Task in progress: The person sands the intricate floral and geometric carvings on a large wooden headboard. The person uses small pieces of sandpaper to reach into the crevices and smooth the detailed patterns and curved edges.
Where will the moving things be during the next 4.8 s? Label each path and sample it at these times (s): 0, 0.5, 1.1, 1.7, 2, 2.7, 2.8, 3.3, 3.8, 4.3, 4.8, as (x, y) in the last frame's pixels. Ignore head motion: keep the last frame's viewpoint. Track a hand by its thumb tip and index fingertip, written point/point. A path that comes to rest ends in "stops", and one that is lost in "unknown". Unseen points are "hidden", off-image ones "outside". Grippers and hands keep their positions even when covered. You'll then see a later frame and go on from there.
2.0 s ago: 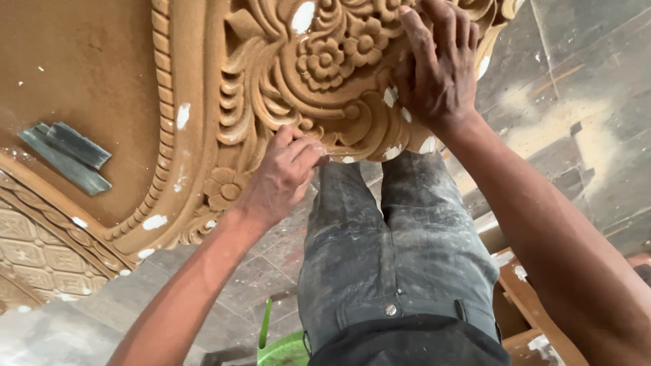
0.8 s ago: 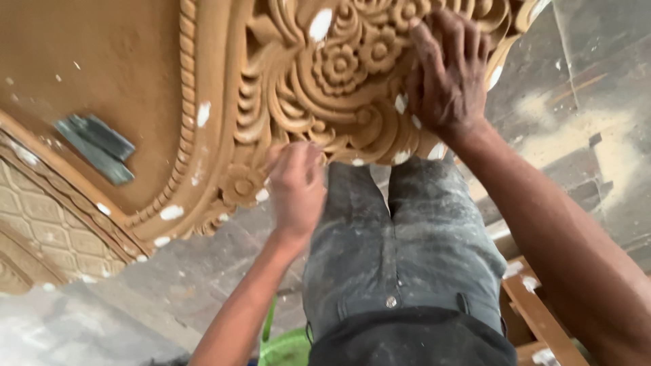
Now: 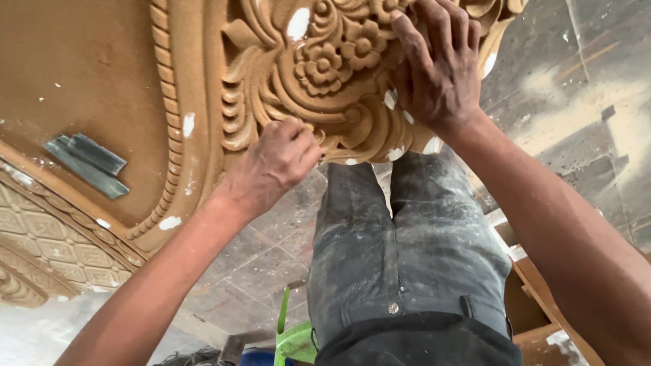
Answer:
small folded reddish-brown sandpaper: hidden (318, 141) (337, 144) (357, 147) (362, 131) (356, 133) (354, 133) (366, 154) (378, 144) (374, 138) (375, 139)
left hand: (292, 153)/(305, 151) (313, 142)/(310, 133) (322, 135)/(314, 131) (354, 152)/(357, 147) (366, 138)/(363, 135) (367, 131)/(355, 132) (367, 130)/(354, 133) (361, 155)/(365, 146) (378, 141)/(379, 143) (376, 145)/(378, 136) (381, 134)/(369, 122)
right hand: (403, 61)/(403, 19) (411, 60)/(403, 20) (406, 56)/(403, 18) (407, 55)/(405, 16) (403, 58)/(402, 17) (416, 45)/(410, 10) (418, 43)/(411, 9) (423, 41)/(413, 10) (424, 41)/(413, 8) (414, 45)/(408, 11) (419, 47)/(402, 11)

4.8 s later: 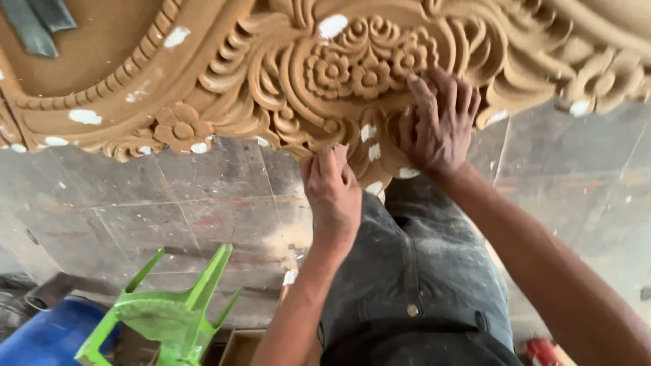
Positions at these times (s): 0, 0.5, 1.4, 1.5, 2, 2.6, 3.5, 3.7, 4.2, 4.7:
small folded reddish-brown sandpaper: (339, 155) (344, 144) (350, 214) (379, 228) (374, 204) hidden hidden hidden hidden hidden
left hand: (345, 153)/(342, 138) (351, 146)/(344, 139) (362, 218)/(343, 199) (367, 222)/(351, 217) (368, 219)/(357, 207) (274, 119)/(274, 113) (293, 126)/(282, 113) (291, 128)/(284, 115) (286, 130)/(279, 116) (275, 126)/(273, 114)
right hand: (409, 105)/(414, 72) (413, 106)/(420, 74) (389, 223)/(383, 194) (383, 242)/(377, 213) (376, 210)/(369, 209) (368, 180)/(359, 170) (382, 170)/(366, 167) (359, 176)/(352, 171) (344, 167)/(340, 170) (339, 171)/(336, 169)

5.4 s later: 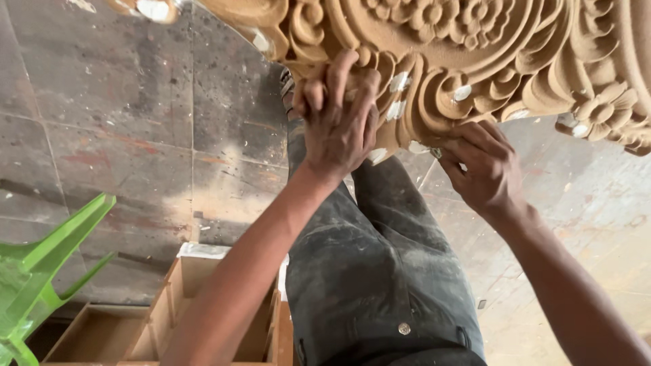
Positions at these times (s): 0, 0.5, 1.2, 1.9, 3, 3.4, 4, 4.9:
small folded reddish-brown sandpaper: (437, 151) (441, 153) (425, 148) (419, 140) (488, 153) (475, 153) (458, 152) (454, 156)
left hand: (370, 91)/(373, 71) (364, 97)/(368, 73) (364, 97)/(370, 75) (364, 99)/(370, 76) (419, 123)/(442, 108) (460, 107)/(470, 105) (463, 95)/(498, 97) (467, 89)/(503, 96)
right hand: (442, 151)/(443, 145) (439, 138)/(437, 141) (425, 141)/(425, 135) (414, 129)/(419, 125) (486, 134)/(488, 159) (478, 134)/(467, 146) (467, 132)/(453, 142) (461, 139)/(447, 147)

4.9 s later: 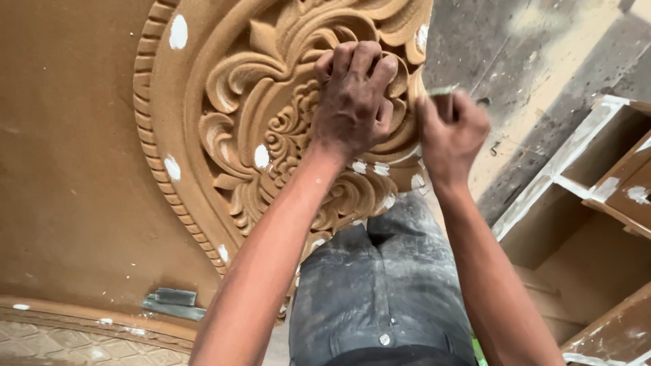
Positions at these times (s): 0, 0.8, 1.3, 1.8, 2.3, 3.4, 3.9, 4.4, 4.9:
small folded reddish-brown sandpaper: (441, 104) (355, 179) hidden hidden hidden (390, 151) hidden hidden hidden
left hand: (374, 92)/(387, 66) (383, 186)/(377, 162) (354, 156)/(365, 140) (341, 164)/(367, 147) (341, 162)/(369, 149) (387, 152)/(389, 144) (399, 147)/(400, 131) (393, 152)/(394, 137) (367, 146)/(383, 127)
right hand: (426, 93)/(429, 108) (367, 196)/(377, 173) (433, 111)/(453, 89) (424, 125)/(458, 97) (422, 127)/(454, 98) (422, 127)/(452, 100) (421, 125)/(454, 101) (423, 127)/(443, 101) (428, 115)/(438, 89)

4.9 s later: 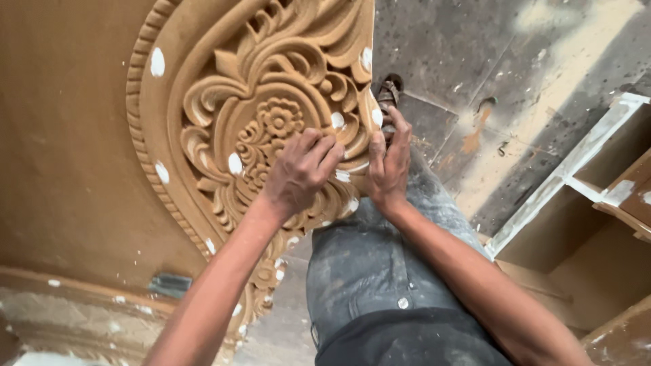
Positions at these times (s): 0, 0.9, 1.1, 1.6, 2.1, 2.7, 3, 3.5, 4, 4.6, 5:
small folded reddish-brown sandpaper: hidden hidden hidden (327, 134) (369, 130) hidden hidden hidden hidden (351, 100) (347, 102)
left hand: (324, 160)/(336, 144) (360, 128)/(350, 121) (357, 135)/(344, 126) (336, 132)/(317, 126) (348, 182)/(340, 145) (324, 158)/(323, 131) (328, 149)/(336, 131) (327, 143)/(330, 128) (326, 146)/(331, 130) (323, 144)/(329, 130) (323, 141)/(326, 125)
right hand: (380, 133)/(391, 109) (370, 135)/(385, 112) (370, 133)/(382, 108) (386, 140)/(396, 115) (363, 133)/(361, 124) (374, 105)/(348, 108) (377, 100)/(347, 108) (366, 108)/(346, 107) (362, 115)/(351, 111) (355, 97)/(339, 95) (343, 100)/(343, 94)

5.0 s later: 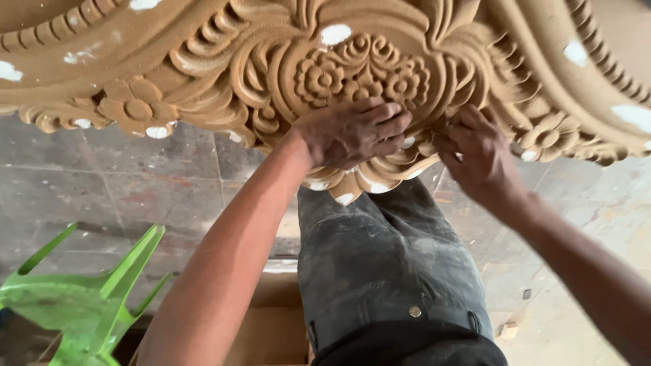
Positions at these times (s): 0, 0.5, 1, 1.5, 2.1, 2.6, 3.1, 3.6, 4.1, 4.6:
small folded reddish-brown sandpaper: (436, 151) (433, 147) (459, 124) (452, 112) (451, 113) (461, 111) (456, 111) (508, 76) (470, 105) (457, 106)
left hand: (375, 130)/(399, 132) (372, 130)/(399, 129) (379, 137)/(419, 128) (380, 148)/(428, 118) (379, 150)/(430, 118) (383, 149)/(429, 117) (390, 150)/(428, 112) (387, 145)/(428, 113) (382, 146)/(423, 127) (377, 150)/(423, 120)
right hand: (432, 144)/(437, 142) (438, 153)/(432, 141) (462, 120)/(463, 112) (451, 115)/(459, 118) (451, 117)/(454, 121) (467, 108)/(463, 105) (465, 106)/(457, 102) (512, 73)/(506, 75) (459, 98)/(458, 116) (466, 87)/(459, 104)

